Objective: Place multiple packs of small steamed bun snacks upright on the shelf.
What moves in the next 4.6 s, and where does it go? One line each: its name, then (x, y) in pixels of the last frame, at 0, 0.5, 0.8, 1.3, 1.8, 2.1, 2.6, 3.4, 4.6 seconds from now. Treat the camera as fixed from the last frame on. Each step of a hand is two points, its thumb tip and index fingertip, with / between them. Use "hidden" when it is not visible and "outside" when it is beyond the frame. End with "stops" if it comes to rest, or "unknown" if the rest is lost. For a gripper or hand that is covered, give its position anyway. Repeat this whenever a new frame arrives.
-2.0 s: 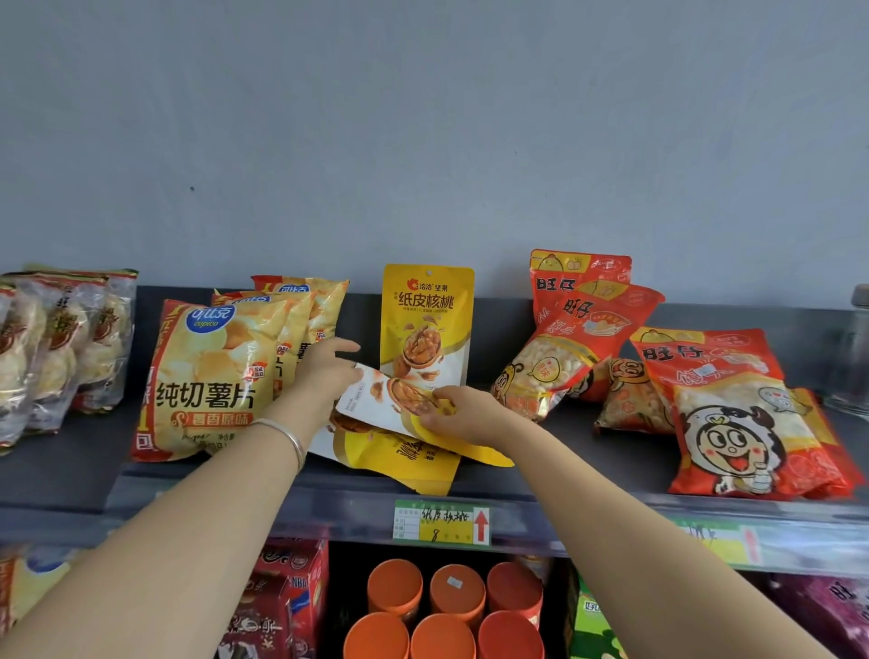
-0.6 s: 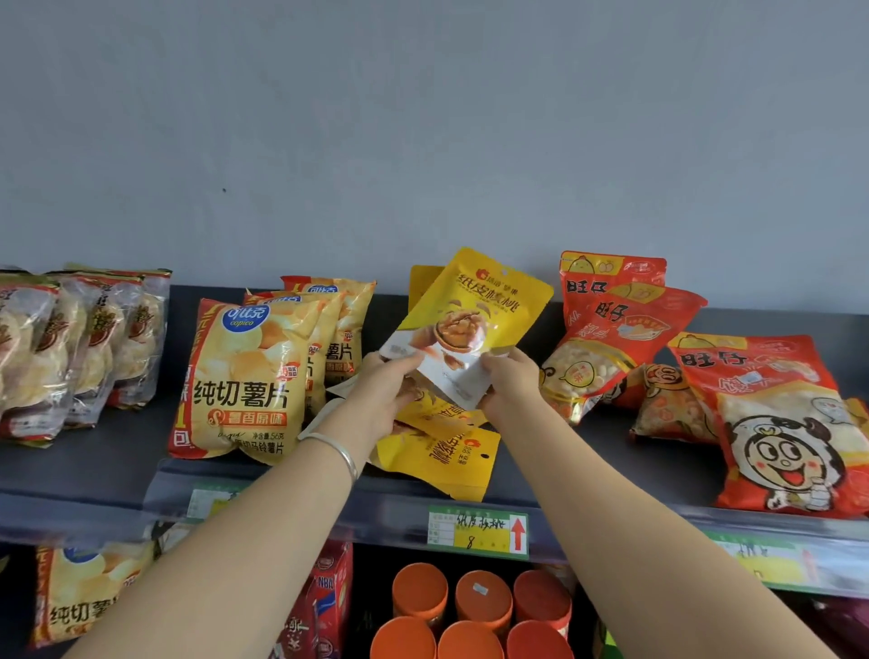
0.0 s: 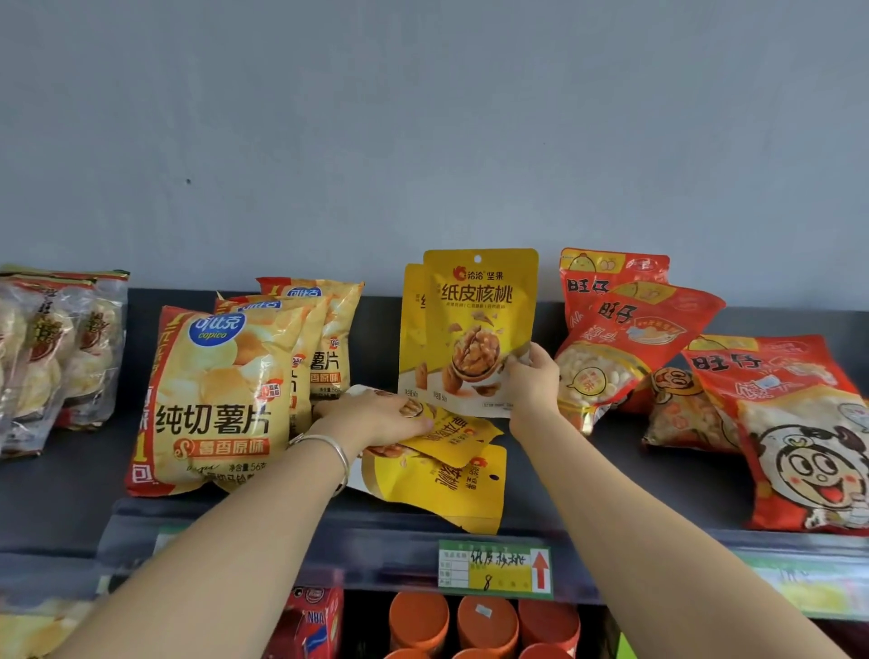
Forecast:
yellow paper-skin walnut pouch: (478, 332) (479, 342) (464, 341) (454, 346) stops
yellow herbal walnut pouch: (434, 428) (462, 480) (466, 462) (451, 449) (467, 469) (482, 475) (522, 436) (535, 336) (503, 361)
left hand: (443, 419)/(409, 394) (446, 416)/(402, 442) (418, 405)/(402, 419) (420, 417)/(411, 417) (459, 441)/(429, 416) (473, 461)/(450, 411) (470, 394)/(450, 368) (419, 258)/(411, 255) (418, 435)/(395, 446)
right hand: (512, 361)/(505, 348) (512, 367)/(501, 363) (492, 370)/(482, 361) (480, 375)/(466, 364) (489, 392)/(500, 378) (508, 421)/(501, 404) (519, 391)/(527, 380) (513, 317)/(508, 320) (517, 372)/(507, 371)

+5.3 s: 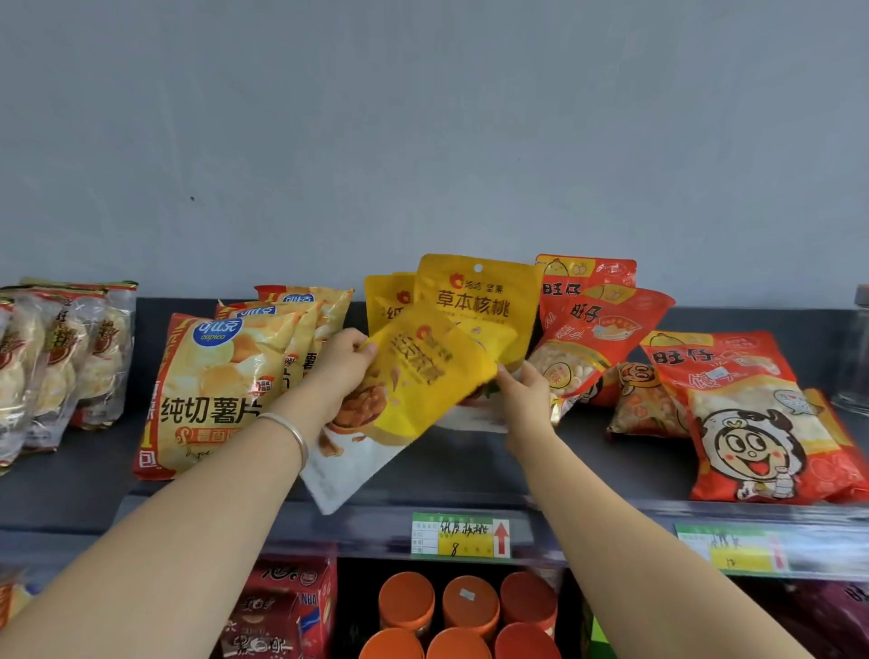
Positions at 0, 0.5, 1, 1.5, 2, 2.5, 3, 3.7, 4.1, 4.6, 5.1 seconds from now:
yellow herbal walnut pouch: (472, 326) (458, 360) (461, 359) (471, 359) stops
yellow paper-skin walnut pouch: (391, 401) (376, 370) (388, 369) (403, 370) stops
red steamed bun snack bag with bee: (592, 349) (592, 349) (592, 349) (592, 349) (592, 349) (586, 350) (574, 349) (574, 355) (572, 356) (562, 344) (568, 344)
red steamed bun snack bag: (573, 279) (573, 279) (573, 279) (573, 279) (573, 279) (573, 279) (573, 279) (573, 279) (586, 279) (571, 265) (576, 256)
left hand: (372, 339)/(377, 347) (312, 342)/(313, 342) (339, 357)/(338, 358) (355, 367)/(344, 363) (439, 356)/(430, 339) (567, 383)/(560, 347) (549, 350)/(528, 336) (592, 359)/(514, 321) (590, 357)/(513, 319) (572, 349)/(505, 314) (590, 354)/(523, 316)
right hand: (495, 368)/(499, 379) (471, 385)/(456, 378) (475, 386)/(463, 378) (477, 388)/(459, 379) (507, 380)/(490, 366) (601, 368)/(630, 352) (592, 360)/(588, 356) (649, 321)/(636, 326) (622, 318)/(617, 321) (589, 323)/(586, 329) (621, 350)/(616, 351)

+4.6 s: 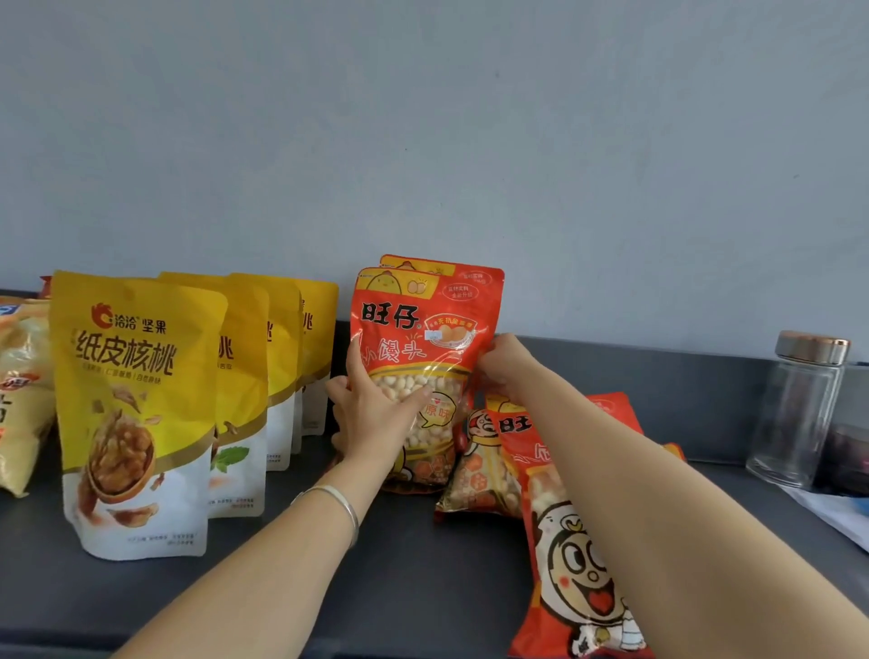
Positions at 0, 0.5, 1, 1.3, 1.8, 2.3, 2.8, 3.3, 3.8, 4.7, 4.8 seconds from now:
red steamed bun snack bag with bee: (417, 380) (425, 381) (427, 376) (431, 392) (431, 392) hidden hidden hidden hidden hidden hidden
red steamed bun snack bag with cow: (577, 523) (577, 523) (577, 523) (620, 536) (596, 500) (415, 406) stops
red steamed bun snack bag with bee: (483, 469) (483, 469) (483, 469) (483, 469) (483, 469) (483, 469) (483, 469) (571, 494) (589, 487) (650, 476) (649, 477)
left hand: (433, 387)/(355, 337) (455, 395)/(383, 341) (478, 401)/(449, 339) (571, 441)/(528, 421) (599, 464)/(533, 390) (417, 414)/(344, 329) (434, 460)/(381, 364) (508, 486)/(514, 424) (603, 536)/(629, 473) (661, 467)/(648, 416) (638, 446)/(628, 410)
right hand: (472, 354)/(471, 360) (500, 391)/(499, 392) (529, 399)/(533, 381) (637, 425)/(637, 418) (611, 395)/(627, 370) (466, 341)/(512, 311) (451, 387)/(474, 360) (591, 436)/(594, 427) (669, 515)/(708, 502) (670, 456)/(673, 459) (686, 450)/(690, 457)

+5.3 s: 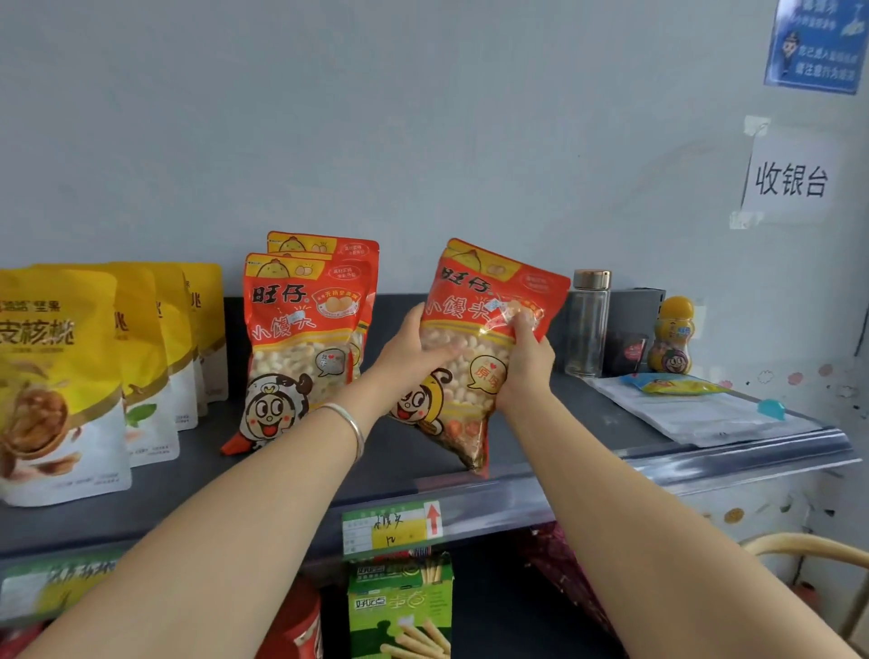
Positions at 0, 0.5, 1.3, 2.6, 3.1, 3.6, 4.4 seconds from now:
red steamed bun snack bag with cow: (300, 351) (300, 351) (300, 351) (321, 272) (323, 275) (321, 274) (371, 279)
red steamed bun snack bag with bee: (474, 353) (310, 376) (334, 372) (325, 404) (325, 404) (325, 404) (345, 383)
left hand: (468, 338)/(435, 302) (291, 346)/(243, 323) (289, 336)/(287, 332) (293, 258)/(253, 245) (309, 266)/(300, 267) (289, 263)/(262, 254) (312, 341)/(282, 329)
right hand: (515, 309)/(507, 320) (319, 312)/(343, 309) (355, 315)/(358, 319) (397, 258)/(391, 256) (379, 264)/(373, 271) (381, 238)/(382, 250) (355, 319)/(365, 323)

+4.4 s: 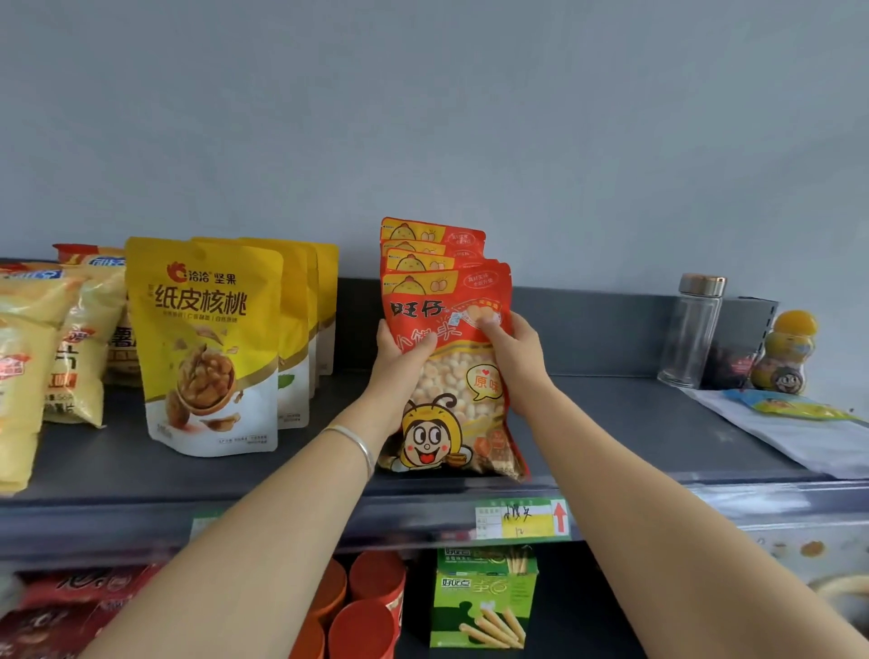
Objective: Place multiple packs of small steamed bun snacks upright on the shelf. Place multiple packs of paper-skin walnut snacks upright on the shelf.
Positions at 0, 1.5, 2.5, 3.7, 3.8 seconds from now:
yellow paper-skin walnut pouch: (206, 347) (206, 347) (206, 347) (269, 350) (272, 351)
red steamed bun snack bag with bee: (449, 371) (476, 384) (491, 335) stops
left hand: (435, 329)/(399, 314) (423, 284)/(458, 303) (415, 302)/(409, 284) (252, 364)/(242, 339) (247, 353)/(239, 334)
right hand: (476, 310)/(479, 314) (503, 315)/(493, 310) (463, 295)/(464, 270) (325, 328)/(319, 353) (327, 327)/(324, 354)

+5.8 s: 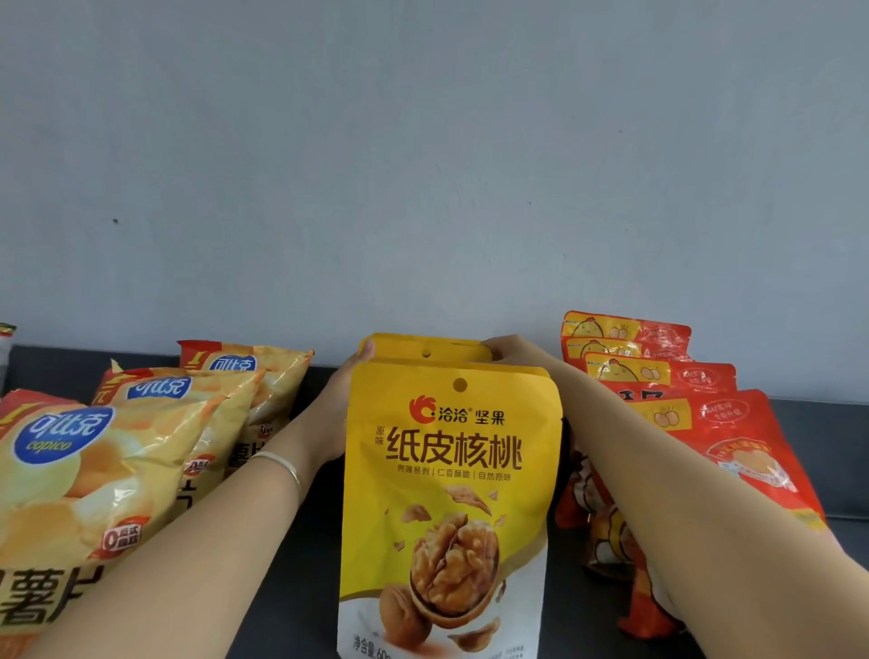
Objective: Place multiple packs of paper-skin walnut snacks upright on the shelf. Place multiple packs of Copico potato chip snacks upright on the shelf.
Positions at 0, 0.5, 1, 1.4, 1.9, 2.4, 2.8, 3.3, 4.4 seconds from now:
yellow paper-skin walnut pouch: (448, 510) (448, 510) (448, 510) (448, 510) (446, 505) (465, 511) (463, 512) (482, 513) (482, 513)

